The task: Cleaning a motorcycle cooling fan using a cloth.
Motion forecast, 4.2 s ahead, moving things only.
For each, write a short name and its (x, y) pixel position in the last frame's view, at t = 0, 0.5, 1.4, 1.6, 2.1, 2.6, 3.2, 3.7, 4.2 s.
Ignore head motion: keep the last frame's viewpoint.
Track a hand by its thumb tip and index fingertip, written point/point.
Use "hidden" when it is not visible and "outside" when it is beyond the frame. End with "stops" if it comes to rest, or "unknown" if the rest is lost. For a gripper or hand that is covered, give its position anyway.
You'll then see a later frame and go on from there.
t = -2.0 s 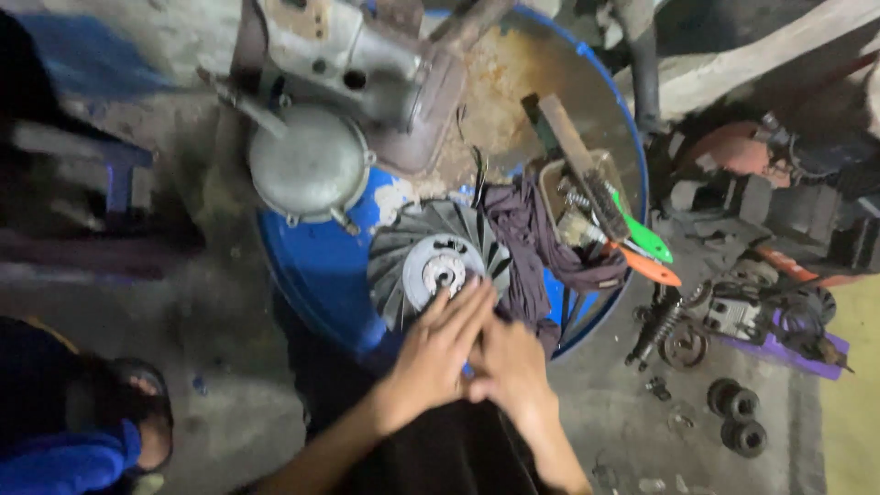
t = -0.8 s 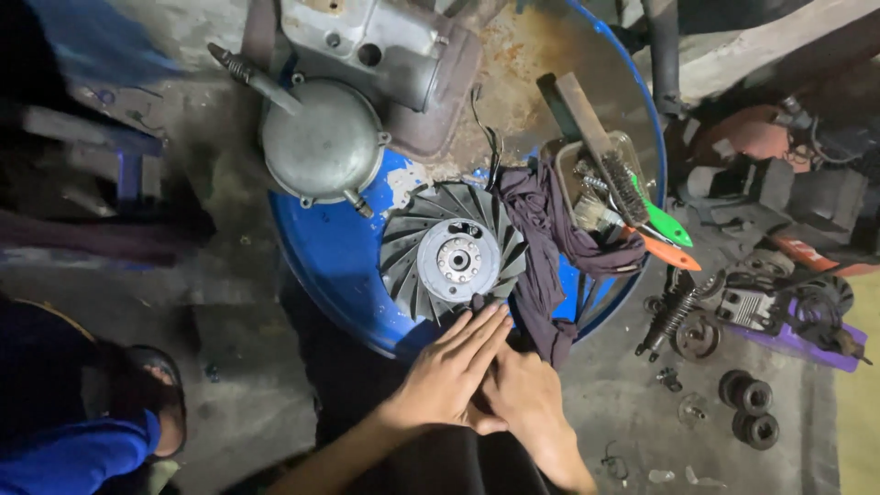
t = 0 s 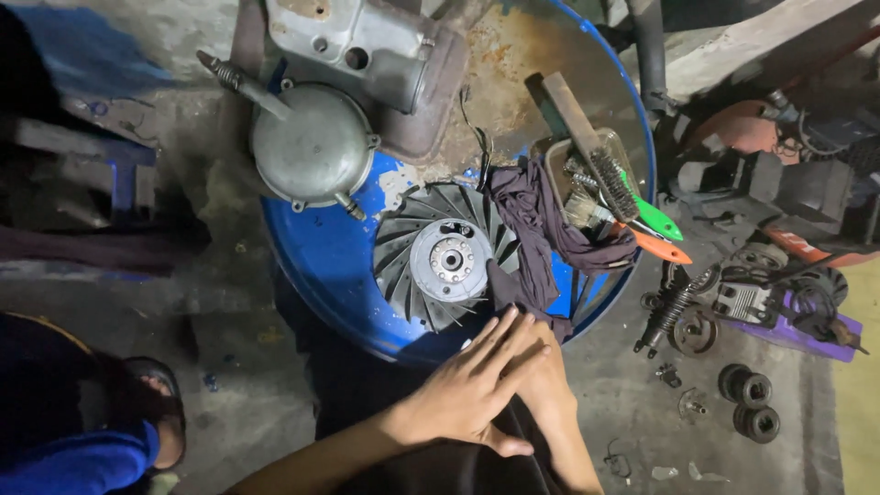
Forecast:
dark purple cloth: (529, 258) (525, 256) (526, 262) (517, 246) (528, 259) (524, 258) stops
left hand: (531, 449)/(544, 345) (443, 322)/(423, 262) (449, 317)/(410, 247) (447, 314)/(408, 245) (426, 325)/(409, 241) (411, 311)/(398, 245) (418, 309)/(406, 248) (421, 303)/(426, 254) (421, 304)/(431, 261)
right hand: (494, 342)/(494, 319) (489, 308)/(490, 288) (496, 316)/(493, 288) (487, 280)/(478, 261) (445, 334)/(447, 306) (413, 308)/(429, 299) (493, 335)/(487, 312) (486, 331)/(482, 318) (477, 302)/(482, 291)

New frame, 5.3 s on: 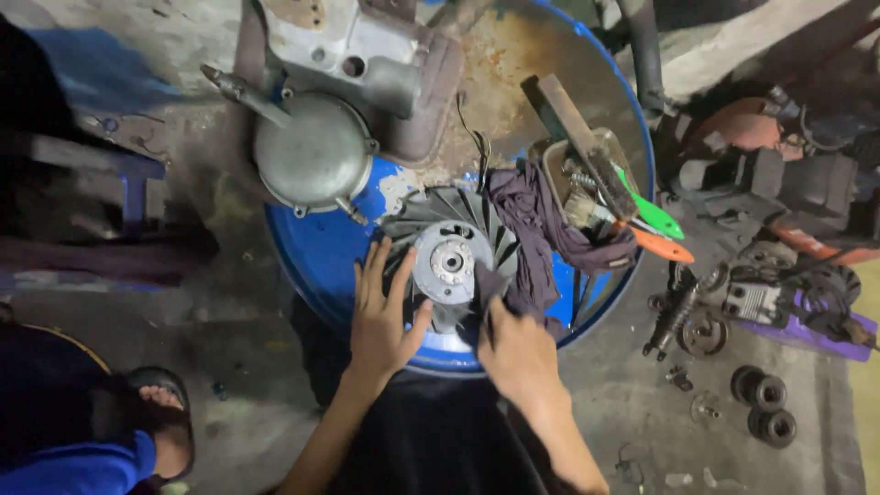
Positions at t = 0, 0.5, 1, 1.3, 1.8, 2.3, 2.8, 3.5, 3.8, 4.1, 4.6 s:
dark purple cloth: (529, 257) (529, 258) (528, 262) (528, 257) (524, 257) (524, 257) (511, 258) (511, 254) (512, 254) (520, 255) (520, 245)
left hand: (428, 304)/(412, 253) (435, 303)/(432, 256) stops
right hand: (487, 328)/(496, 315) (484, 326)/(493, 314) (458, 319)/(461, 299) (458, 317)/(466, 303) (461, 303)/(474, 304) (453, 290)/(460, 251) (484, 278)/(480, 287) (467, 270)/(489, 282) (465, 284)/(486, 286) (453, 304)/(469, 296) (460, 278)/(477, 281)

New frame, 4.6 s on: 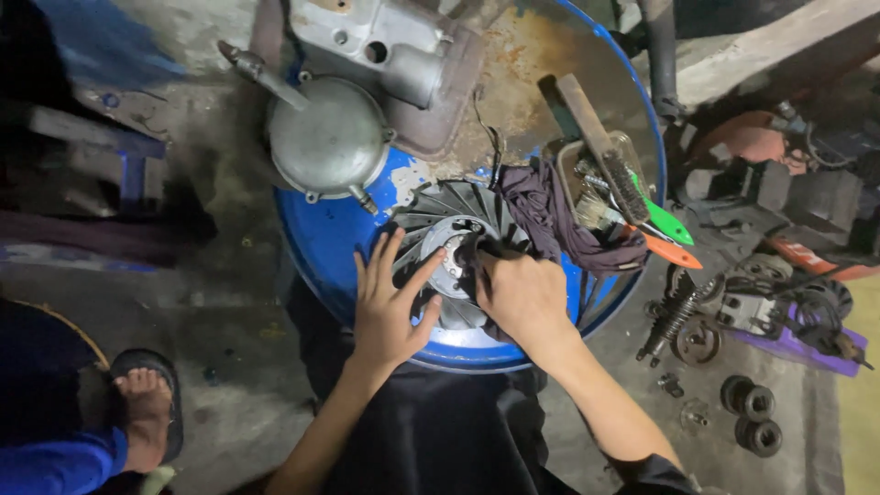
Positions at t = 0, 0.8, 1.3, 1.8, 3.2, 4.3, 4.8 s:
left hand: (438, 295)/(446, 254) (439, 300)/(448, 255) (439, 299)/(448, 256) (441, 303)/(450, 257) (436, 300)/(448, 255) (425, 293)/(427, 244) (424, 314)/(423, 253)
right hand: (475, 274)/(492, 278) (519, 310)/(521, 320) (489, 278)/(510, 308) (468, 268)/(493, 288) (474, 288)/(494, 291) (482, 283)/(499, 280) (423, 306)/(447, 290)

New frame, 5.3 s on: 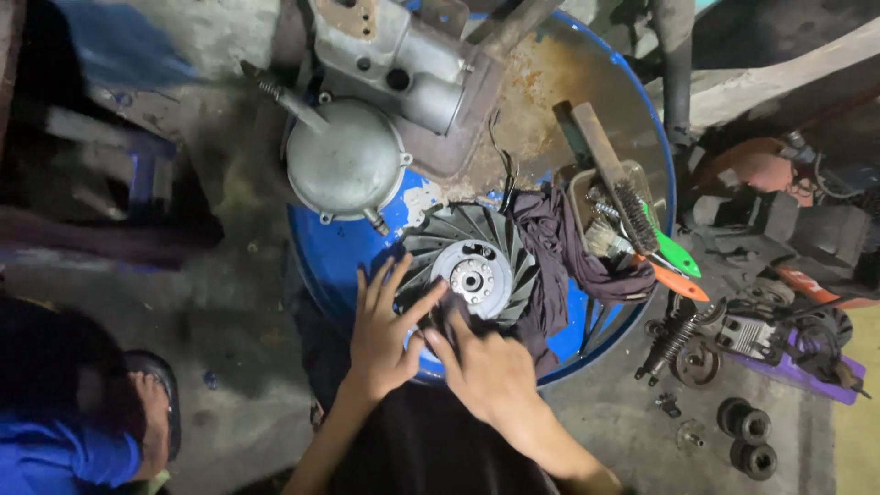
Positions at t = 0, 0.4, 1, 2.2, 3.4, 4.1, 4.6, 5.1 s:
left hand: (428, 335)/(445, 284) (438, 356)/(471, 313) (429, 348)/(458, 315) (427, 338)/(450, 301) stops
right hand: (436, 337)/(457, 313) (512, 322)/(518, 317) (504, 314)/(520, 315) (484, 284)/(537, 285) (489, 301)/(529, 293) (489, 284)/(525, 279) (492, 297)/(524, 300) (477, 305)/(514, 294)

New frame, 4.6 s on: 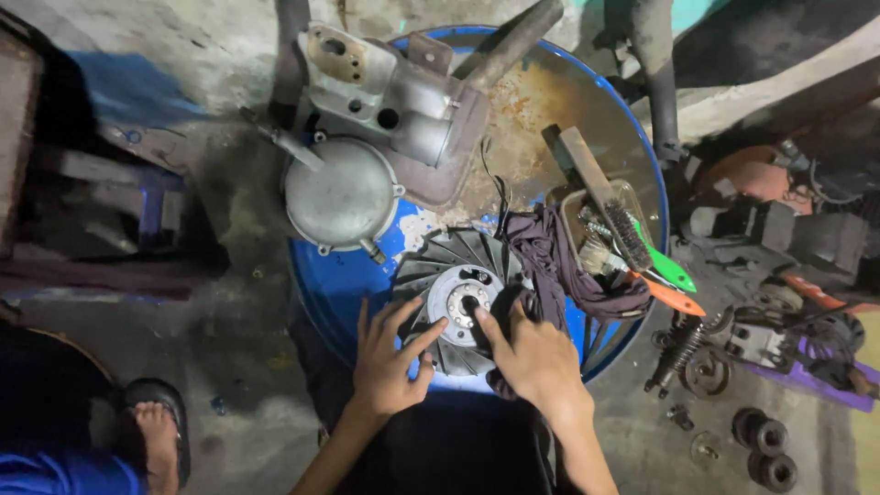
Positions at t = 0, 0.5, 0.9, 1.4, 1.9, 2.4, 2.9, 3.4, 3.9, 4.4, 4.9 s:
left hand: (427, 356)/(445, 321) (427, 355)/(445, 321) (426, 355)/(444, 322) (426, 359)/(442, 323) (425, 362)/(442, 323) (426, 354)/(444, 320) (428, 351)/(444, 320) (428, 350)/(430, 336) (407, 335)/(418, 319) (410, 334)/(409, 319) (407, 341)/(409, 324)
right hand: (485, 317)/(518, 317) (470, 325)/(508, 312) (489, 310)/(510, 302) (478, 298)/(503, 286) (463, 289)/(495, 273) (472, 293)/(498, 284) (467, 322)/(496, 307) (424, 313)/(445, 285) (457, 289)/(460, 266) (436, 314)/(433, 281) (493, 350)/(494, 317)

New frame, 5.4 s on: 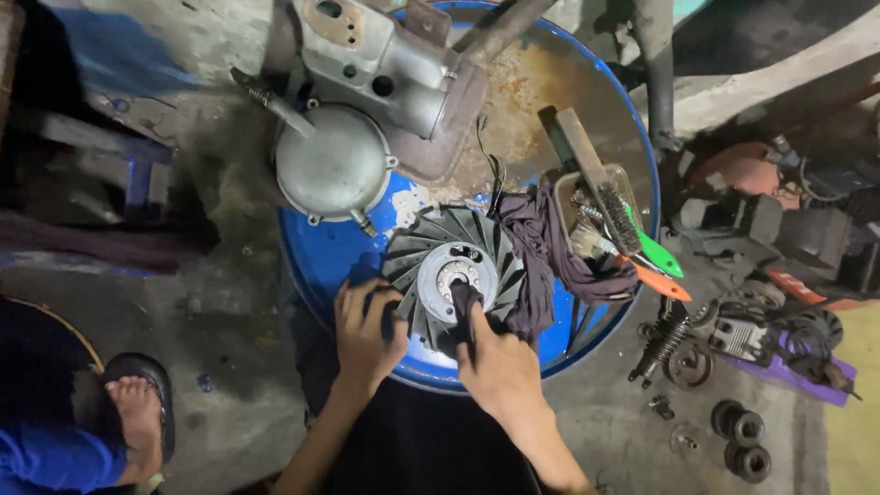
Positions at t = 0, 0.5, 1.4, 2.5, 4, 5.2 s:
left hand: (396, 315)/(398, 297) (392, 315)/(393, 298) (391, 328)/(392, 301) (445, 336)/(514, 270) (468, 246)/(469, 222) (437, 330)/(453, 319)
right hand: (467, 351)/(479, 300) (480, 350)/(478, 312) (444, 376)/(447, 338) (513, 339)/(536, 343) (462, 322)/(463, 327) (482, 350)/(480, 333)

